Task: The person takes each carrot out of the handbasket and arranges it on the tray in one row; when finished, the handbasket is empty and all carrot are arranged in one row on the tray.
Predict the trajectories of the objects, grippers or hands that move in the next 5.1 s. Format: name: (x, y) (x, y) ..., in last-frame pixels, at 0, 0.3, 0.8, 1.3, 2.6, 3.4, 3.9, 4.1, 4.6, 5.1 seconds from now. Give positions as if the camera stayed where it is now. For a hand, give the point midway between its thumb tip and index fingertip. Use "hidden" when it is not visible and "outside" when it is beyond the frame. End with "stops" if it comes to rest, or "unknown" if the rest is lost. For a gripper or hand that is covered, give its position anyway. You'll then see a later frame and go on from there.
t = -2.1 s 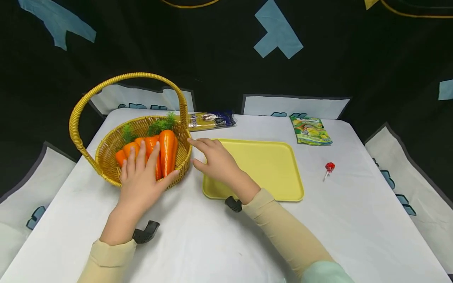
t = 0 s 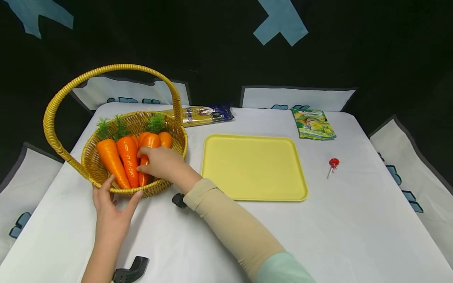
orange carrot with green top: (147, 155) (148, 149) (152, 142) (195, 152) (208, 165) stops
orange carrot with green top: (129, 159) (129, 159) (129, 159) (129, 159) (129, 159) (129, 159) (129, 159) (129, 159) (120, 160) (119, 154)
right hand: (135, 162) (136, 154) (143, 144) (185, 155) (195, 169) (173, 145) (136, 152) (128, 155) (119, 165) (119, 155)

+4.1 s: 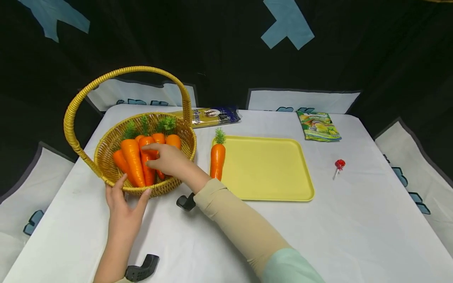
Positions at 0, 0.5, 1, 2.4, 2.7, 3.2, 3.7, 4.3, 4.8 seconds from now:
orange carrot with green top: (148, 159) (140, 157) (141, 150) (232, 168) stops
orange carrot with green top: (133, 160) (133, 160) (133, 160) (133, 160) (133, 160) (133, 160) (133, 160) (133, 160) (121, 163)
right hand: (139, 155) (130, 164) (131, 154) (222, 168) (220, 169) (220, 169) (219, 159) (149, 156) (121, 166)

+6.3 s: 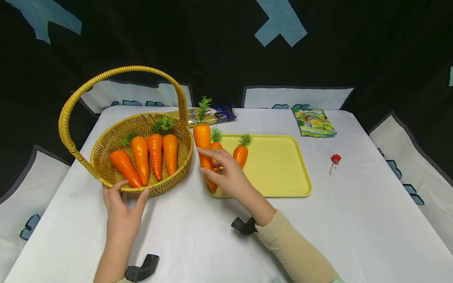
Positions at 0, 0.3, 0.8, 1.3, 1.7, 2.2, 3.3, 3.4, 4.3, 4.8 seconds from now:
orange carrot with green top: (205, 153) (241, 159) (253, 166) (245, 162) (242, 164) stops
orange carrot with green top: (155, 155) (155, 155) (155, 155) (155, 155) (155, 155) (155, 155) (155, 155) (155, 155) (146, 154) (146, 151)
right hand: (194, 159) (230, 164) (243, 171) (235, 167) (232, 172) (232, 174) (155, 148) (147, 150) (136, 157) (137, 154)

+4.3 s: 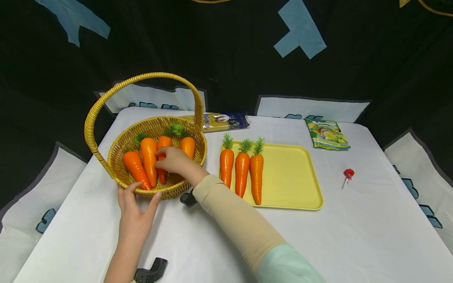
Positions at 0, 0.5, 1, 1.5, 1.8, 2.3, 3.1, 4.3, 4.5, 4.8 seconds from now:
orange carrot with green top: (163, 157) (163, 154) (165, 146) (190, 142) (211, 152) (258, 168) (272, 178) (279, 184) stops
orange carrot with green top: (188, 148) (188, 148) (188, 148) (188, 148) (188, 148) (188, 148) (188, 148) (188, 148) (188, 148) (183, 160)
right hand: (151, 158) (152, 156) (155, 148) (180, 146) (201, 157) (246, 169) (260, 180) (206, 158) (182, 153) (174, 150)

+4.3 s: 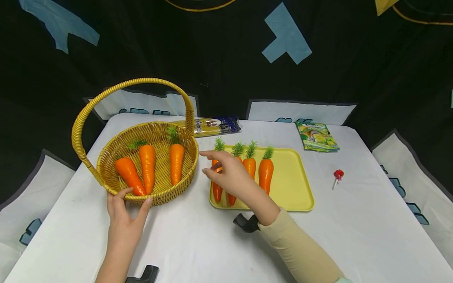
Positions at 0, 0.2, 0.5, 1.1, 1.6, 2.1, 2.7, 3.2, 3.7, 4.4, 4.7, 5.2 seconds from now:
orange carrot with green top: (176, 162) (176, 162) (173, 163) (172, 162) (168, 162) (162, 159) (186, 150) (249, 167) (287, 183) (275, 181) stops
right hand: (197, 161) (173, 157) (165, 154) (163, 161) (160, 164) (153, 154) (178, 147) (240, 161) (279, 175) (268, 176) (266, 177) (235, 159)

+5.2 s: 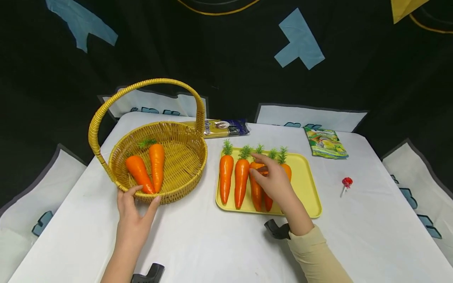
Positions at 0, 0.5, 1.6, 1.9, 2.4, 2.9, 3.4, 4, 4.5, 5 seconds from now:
orange carrot with green top: (157, 165) (157, 165) (157, 163) (164, 152) (197, 150) (265, 169) (303, 183) (297, 187) stops
right hand: (244, 162) (174, 156) (147, 165) (154, 155) (188, 158) (254, 174) (292, 183) (287, 187) (289, 182) (229, 162)

